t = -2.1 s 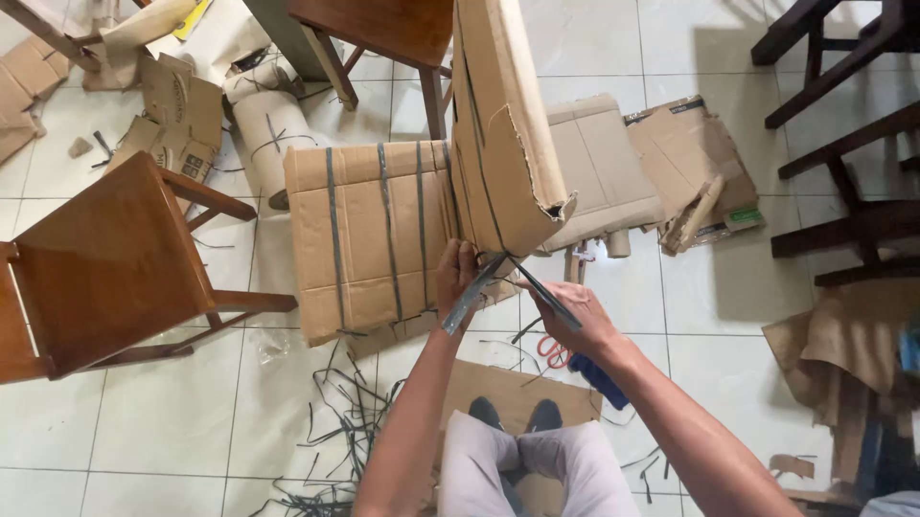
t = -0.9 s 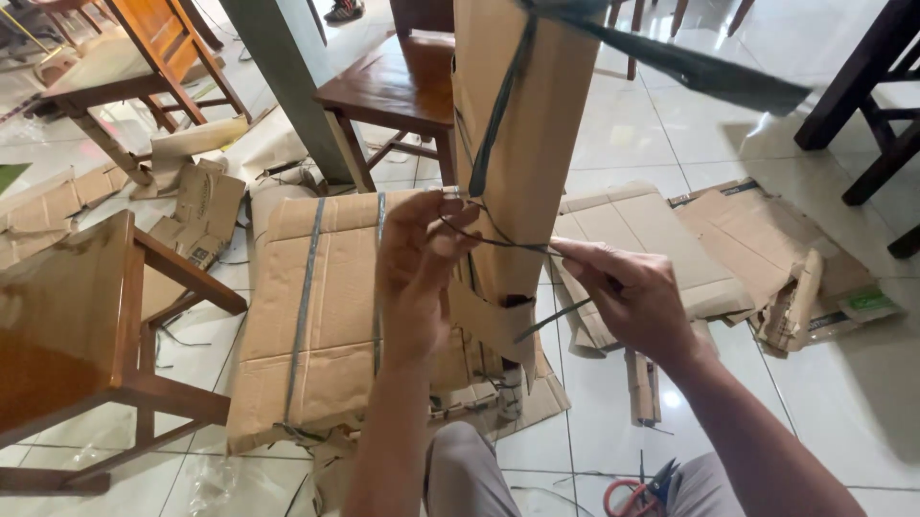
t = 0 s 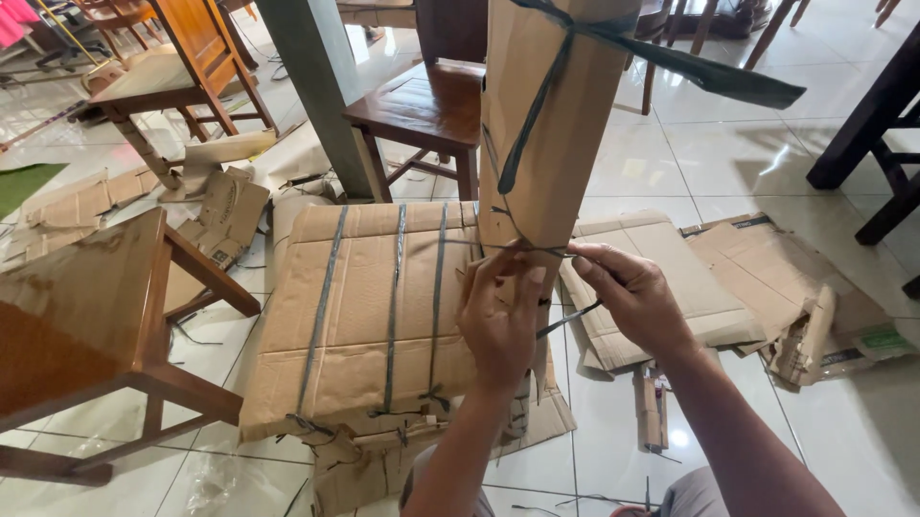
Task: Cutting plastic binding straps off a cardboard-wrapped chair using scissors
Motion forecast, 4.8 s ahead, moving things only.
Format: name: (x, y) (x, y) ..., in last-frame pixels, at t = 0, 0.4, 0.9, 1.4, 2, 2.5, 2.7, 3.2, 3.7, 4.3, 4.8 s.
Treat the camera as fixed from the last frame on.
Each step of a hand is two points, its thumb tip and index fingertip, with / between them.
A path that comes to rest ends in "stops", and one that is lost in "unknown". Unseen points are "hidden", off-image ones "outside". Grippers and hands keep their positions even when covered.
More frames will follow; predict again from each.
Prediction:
dark plastic binding strap: (546, 250) (546, 247) (545, 247) (545, 246) (535, 252) (531, 247) (529, 249) (529, 242) (533, 245) (519, 244) (522, 251)
left hand: (543, 264)/(522, 246) (534, 243)/(526, 241) (528, 243)/(511, 243) (531, 246)/(525, 246) (538, 257)/(526, 243) (525, 254)/(518, 244) (518, 251)/(512, 243) (522, 253)/(520, 252) (520, 259)/(522, 257) (456, 234)/(452, 235) (513, 269)/(500, 241)
right hand: (581, 267)/(568, 253) (603, 270)/(588, 263) (670, 258)/(619, 248) (573, 275)/(576, 247) (556, 267)/(535, 265) (546, 247)/(540, 245) (545, 256)/(535, 252) (546, 266)/(535, 270) (547, 260)/(541, 262) (578, 253)/(587, 249) (576, 256)/(575, 242)

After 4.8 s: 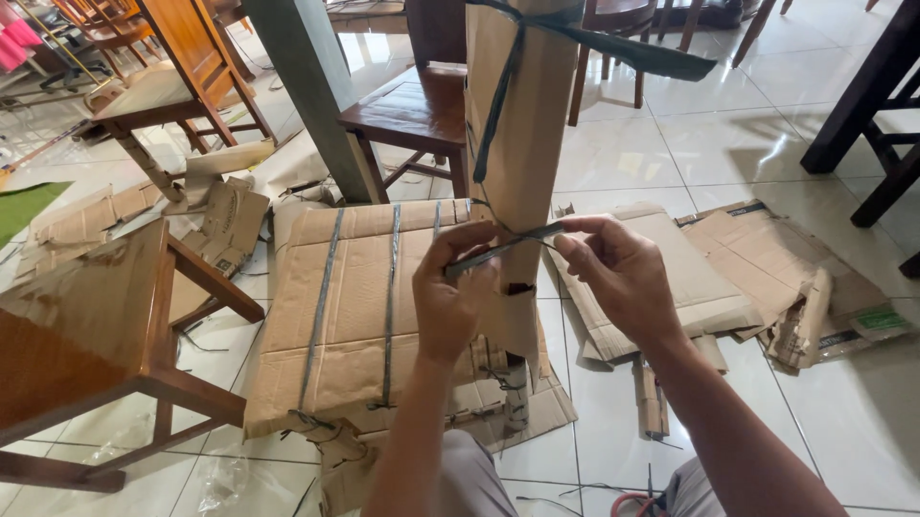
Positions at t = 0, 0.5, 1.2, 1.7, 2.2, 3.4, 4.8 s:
dark plastic binding strap: (512, 240) (519, 241) (524, 240) (526, 236) (523, 242) (529, 247) (546, 260)
left hand: (503, 258)/(490, 231) (500, 250)/(492, 245) (473, 260)/(488, 277) (456, 219)/(475, 244) (485, 179)/(491, 218) (459, 197)/(480, 219) (535, 329)/(497, 282)
right hand: (563, 243)/(563, 231) (596, 211)/(594, 209) (589, 279)/(583, 280) (601, 254)/(568, 264) (576, 259)/(560, 294) (659, 243)/(632, 269) (498, 339)/(520, 330)

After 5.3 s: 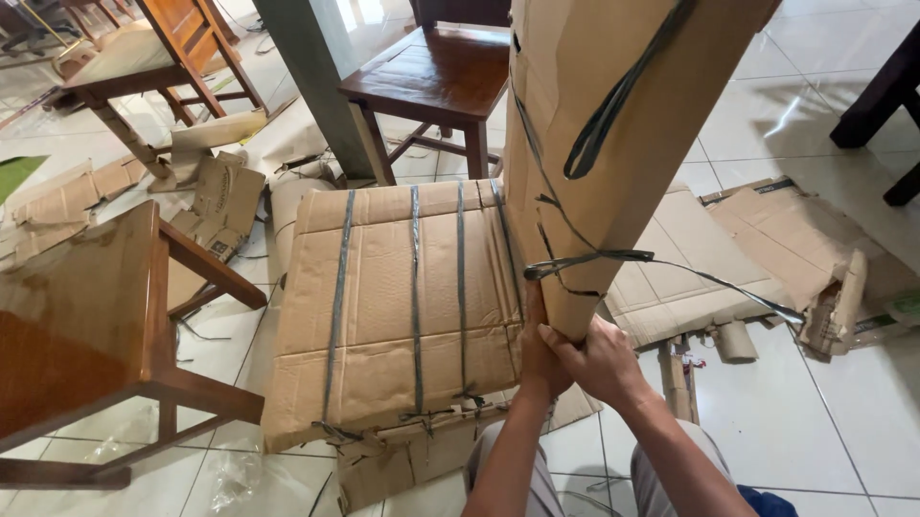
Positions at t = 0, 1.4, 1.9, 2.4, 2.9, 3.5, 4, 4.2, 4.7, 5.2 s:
dark plastic binding strap: hidden hidden hidden hidden outside outside outside outside outside (528, 492)
left hand: (578, 327)/(552, 268) (525, 499)/(521, 474) outside outside outside outside outside outside outside outside/(482, 512)
right hand: (545, 339)/(566, 338) (543, 365)/(553, 367) (518, 369)/(523, 374) (534, 426)/(536, 419) (522, 498)/(521, 472) outside outside outside outside (588, 470)/(580, 483)

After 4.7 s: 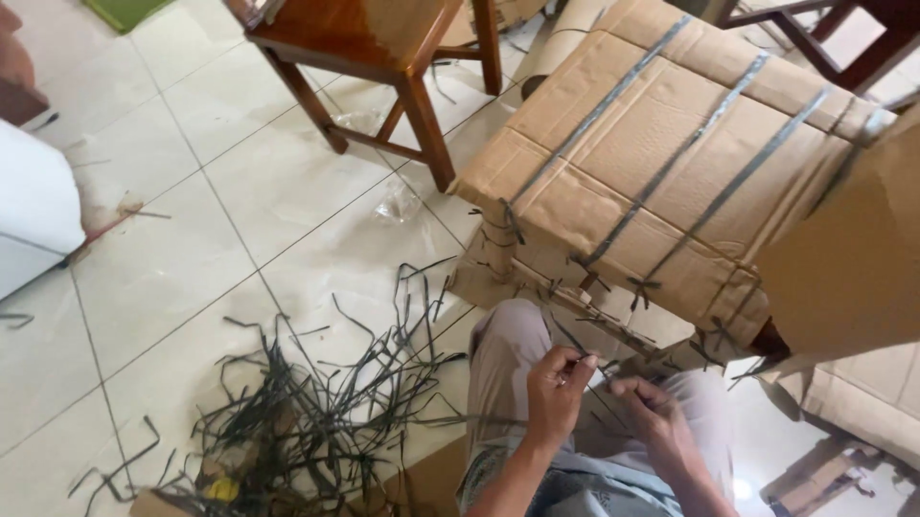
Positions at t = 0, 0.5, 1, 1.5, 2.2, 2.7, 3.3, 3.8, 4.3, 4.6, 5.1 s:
dark plastic binding strap: (597, 373) (693, 400) (868, 424) (910, 420) (860, 482) outside outside (729, 445) (771, 405) (737, 409) (869, 400)
left hand: (592, 363)/(592, 365) (650, 377)/(653, 376) (695, 375)/(702, 371) (733, 395)/(743, 393) (892, 492)/(893, 502) outside outside (693, 409)/(678, 412) (657, 325)/(665, 325) (722, 405)/(733, 396) (701, 287)/(705, 284)
right hand: (624, 392)/(610, 399) (753, 435)/(734, 438) outside/(867, 514) (869, 511)/(861, 486) outside outside outside/(860, 502) (778, 480)/(761, 492) (917, 481)/outside (728, 420)/(697, 410) outside

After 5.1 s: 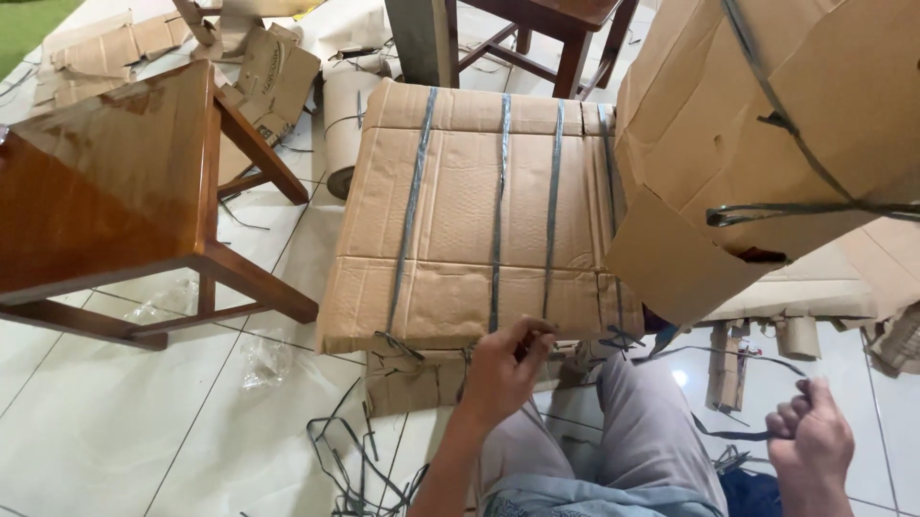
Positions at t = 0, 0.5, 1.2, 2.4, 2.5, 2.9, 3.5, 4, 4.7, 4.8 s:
dark plastic binding strap: (704, 349) (555, 153) (590, 76) (661, 288) (671, 296) (687, 327) (687, 352) (688, 341) (701, 333) (699, 335)
left hand: (551, 342)/(552, 334) (557, 148)/(556, 145) (598, 38)/(622, 42) (628, 280)/(647, 307) (626, 275)/(643, 309) (589, 317)/(617, 297) (685, 380)/(707, 404) (756, 478)/(746, 481) (677, 317)/(700, 297) (678, 315)/(703, 297)
right hand: (820, 378)/(813, 386) (835, 181)/(836, 183) (794, 88)/(802, 81) (733, 332)/(726, 295) (718, 342)/(722, 299) (707, 364)/(696, 335) (727, 362)/(713, 332) (702, 356)/(687, 353) (725, 363)/(712, 368) (718, 369)/(714, 371)

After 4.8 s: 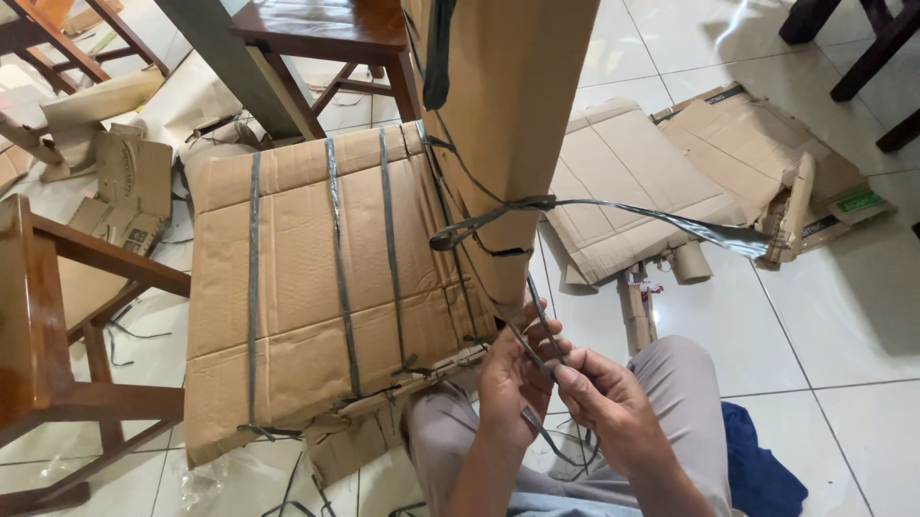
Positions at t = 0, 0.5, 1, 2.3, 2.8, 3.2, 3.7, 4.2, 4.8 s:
dark plastic binding strap: (540, 345) (533, 350) (534, 352) (517, 334) (511, 322) (508, 311) (507, 314) (507, 326) (514, 311)
left hand: (518, 331)/(539, 304) (519, 327)/(536, 320) (518, 327)/(535, 319) (522, 356)/(521, 348) (471, 331)/(506, 323) (471, 320)/(507, 321) (519, 339)/(524, 310) (481, 367)/(480, 384) (401, 247)/(426, 283)
right hand: (564, 375)/(561, 378) (581, 402)/(575, 403) (598, 429)/(591, 431) (531, 341)/(518, 323) (528, 334)/(523, 327) (527, 314)/(527, 325) (524, 328)/(521, 330) (525, 333)/(527, 335) (550, 338)/(544, 336)

